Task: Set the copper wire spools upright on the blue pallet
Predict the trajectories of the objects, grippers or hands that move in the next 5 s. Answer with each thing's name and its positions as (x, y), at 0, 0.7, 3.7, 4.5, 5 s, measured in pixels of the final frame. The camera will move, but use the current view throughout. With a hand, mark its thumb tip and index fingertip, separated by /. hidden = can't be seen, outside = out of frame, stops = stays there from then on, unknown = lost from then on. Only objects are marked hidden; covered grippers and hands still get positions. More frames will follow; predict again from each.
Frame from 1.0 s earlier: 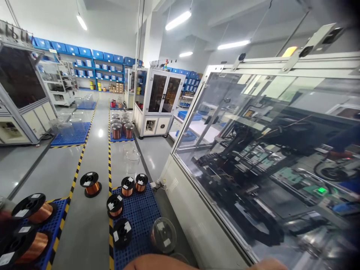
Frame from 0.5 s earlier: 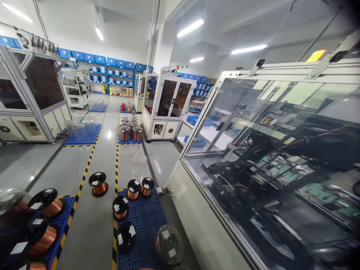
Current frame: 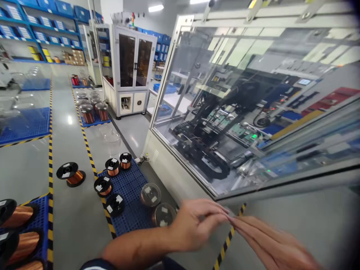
copper wire spool with black flanges: (115, 205) (115, 205) hidden (146, 238) (149, 245)
copper wire spool with black flanges: (103, 187) (103, 187) (103, 187) (103, 187) (115, 194)
left hand: (230, 223)/(233, 223) (206, 210)/(205, 217) unknown
right hand: (250, 232)/(225, 221) (279, 217)/(255, 204) (120, 214)/(123, 214) (149, 247)/(155, 251) (151, 255)/(159, 260)

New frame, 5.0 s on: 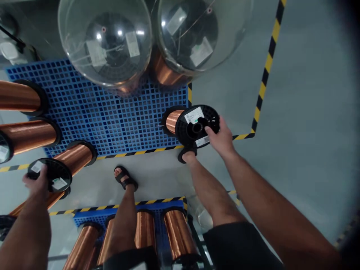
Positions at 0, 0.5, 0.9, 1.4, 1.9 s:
copper wire spool with black flanges: (83, 161) (107, 154) (143, 138) (146, 137) (146, 137)
copper wire spool with black flanges: (25, 137) (25, 137) (25, 137) (25, 137) (35, 140)
right hand: (205, 128)/(216, 116) (204, 129)/(212, 118) (203, 129)/(213, 118) (207, 164)/(215, 156) (118, 212)/(121, 203)

